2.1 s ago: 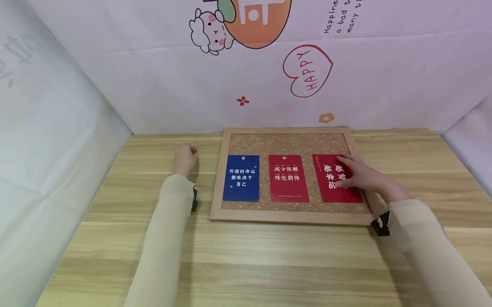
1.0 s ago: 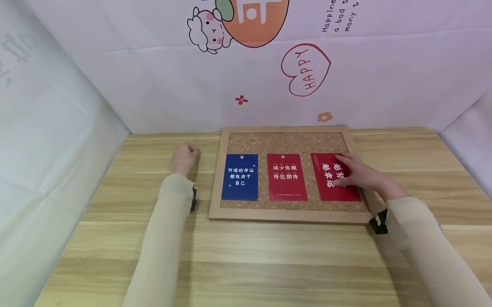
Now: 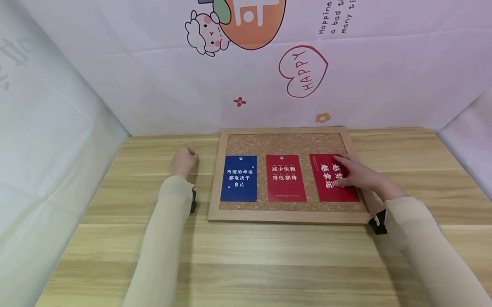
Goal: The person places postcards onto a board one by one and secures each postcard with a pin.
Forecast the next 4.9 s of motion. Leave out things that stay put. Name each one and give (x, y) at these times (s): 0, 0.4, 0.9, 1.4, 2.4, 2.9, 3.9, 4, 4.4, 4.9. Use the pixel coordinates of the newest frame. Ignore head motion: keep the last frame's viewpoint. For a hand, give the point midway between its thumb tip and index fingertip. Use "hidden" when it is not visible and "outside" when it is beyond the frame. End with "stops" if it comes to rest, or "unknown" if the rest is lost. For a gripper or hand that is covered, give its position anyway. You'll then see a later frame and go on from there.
small push pin: hidden hidden hidden hidden (250, 120) (286, 133) (324, 155) (325, 155) (329, 157) (330, 157)
left hand: (199, 155) (199, 160) (198, 157) (200, 151) (256, 120) (294, 131) (329, 151) (330, 152) (334, 156) (334, 157)

